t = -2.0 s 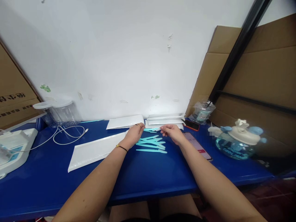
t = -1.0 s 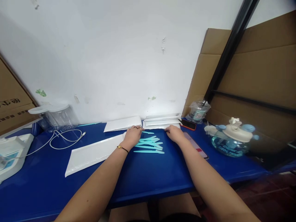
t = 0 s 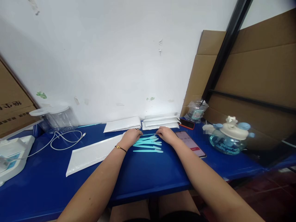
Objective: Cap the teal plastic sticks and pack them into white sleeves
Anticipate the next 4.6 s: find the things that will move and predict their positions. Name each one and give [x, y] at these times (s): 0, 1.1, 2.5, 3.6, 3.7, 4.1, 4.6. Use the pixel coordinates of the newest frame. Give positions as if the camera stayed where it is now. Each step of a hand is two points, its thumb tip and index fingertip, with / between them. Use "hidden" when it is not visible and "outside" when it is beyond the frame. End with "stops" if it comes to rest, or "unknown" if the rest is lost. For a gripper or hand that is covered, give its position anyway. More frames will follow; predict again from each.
white padded sleeve: [94, 154] [94, 154] [102, 155] [142, 146] [141, 144] [138, 137] [137, 143]
bunch of teal plastic sticks: [148, 144] [153, 148] [173, 148] [158, 118] [153, 117] [145, 122] hidden
right hand: [159, 134]/[156, 135] [158, 151]/[154, 147] [167, 139]/[168, 136] [151, 111]/[149, 115] [142, 113]/[145, 113] [136, 103]/[133, 103] [146, 127]/[141, 122]

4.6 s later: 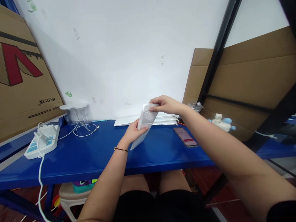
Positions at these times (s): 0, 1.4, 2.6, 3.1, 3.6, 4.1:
white padded sleeve: [145, 123] [162, 112] stops
white padded sleeve: [128, 120] [135, 114] [151, 115] [149, 118] [148, 115] [126, 128]
left hand: [147, 127]/[146, 122] [133, 116]/[134, 115] [150, 122]/[158, 115] [149, 124]/[153, 116] [152, 120]/[154, 114] [119, 134]/[125, 126]
right hand: [151, 109]/[148, 108] [156, 110]/[154, 113] [164, 123]/[160, 122] [163, 120]/[162, 123] [160, 121]/[159, 125] [163, 122]/[164, 128]

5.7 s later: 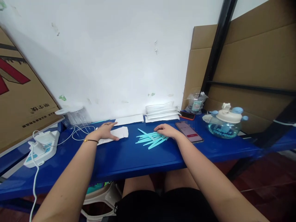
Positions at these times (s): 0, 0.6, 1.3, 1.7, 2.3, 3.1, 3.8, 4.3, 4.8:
right hand: [159, 132]/[154, 132] [159, 129]/[155, 127] [149, 125]/[151, 125] [152, 117]/[151, 116] [159, 126]/[158, 125] [155, 128]/[156, 128] [157, 125]/[157, 124] [155, 132]/[156, 131] [158, 129]/[159, 129]

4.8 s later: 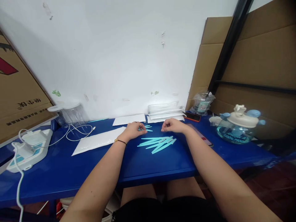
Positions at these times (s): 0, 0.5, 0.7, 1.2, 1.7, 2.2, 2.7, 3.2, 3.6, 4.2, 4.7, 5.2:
teal plastic stick: hidden hidden hidden hidden hidden [165, 148] [165, 148] [165, 148] [165, 148] [165, 148] [164, 148] [156, 136]
left hand: [146, 133]/[144, 131] [140, 129]/[138, 130] [146, 132]/[142, 130] [142, 133]/[139, 133] [149, 143]/[146, 142] [143, 132]/[140, 130] [150, 139]/[148, 139] [148, 138]/[145, 137] [145, 133]/[143, 133] [151, 138]/[149, 138] [155, 138]/[151, 135] [155, 138]/[155, 136]
right hand: [163, 131]/[163, 131] [163, 129]/[165, 128] [162, 132]/[163, 130] [162, 130]/[164, 129] [162, 134]/[162, 134] [165, 129]/[166, 128] [166, 138]/[165, 137] [166, 137]/[166, 137] [163, 128]/[162, 128] [165, 138]/[165, 137] [175, 146]/[171, 141] [165, 138]/[164, 138]

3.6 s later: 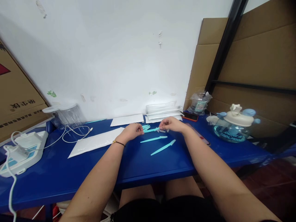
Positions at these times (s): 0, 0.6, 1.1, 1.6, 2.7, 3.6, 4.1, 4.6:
teal plastic stick: [163, 148] [163, 148] [162, 148] [154, 137] hidden hidden hidden hidden
teal plastic stick: hidden hidden hidden hidden [147, 124] [151, 124] [148, 142] [148, 142]
left hand: [143, 133]/[141, 133] [150, 138]/[147, 138] [153, 138]/[149, 135] [153, 138]/[153, 136] [146, 125]/[143, 129] [148, 127]/[147, 130] [147, 137]/[146, 134] [140, 127]/[140, 131]
right hand: [161, 128]/[160, 128] [163, 138]/[163, 137] [173, 145]/[169, 141] [163, 138]/[162, 138] [164, 116]/[164, 117] [158, 121]/[159, 123] [161, 137]/[160, 134] [160, 125]/[159, 124]

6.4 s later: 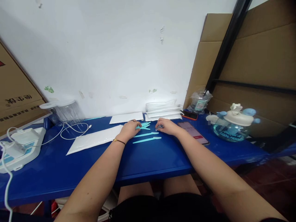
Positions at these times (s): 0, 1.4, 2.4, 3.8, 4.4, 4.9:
left hand: [140, 130]/[141, 128] [144, 124]/[144, 126] [140, 129]/[139, 130] [142, 129]/[141, 127] [139, 124]/[139, 126] [142, 124]/[142, 126]
right hand: [159, 129]/[156, 129] [158, 122]/[156, 120] [156, 125]/[156, 126] [162, 127]/[160, 127] [164, 135]/[165, 133] [158, 125]/[158, 124]

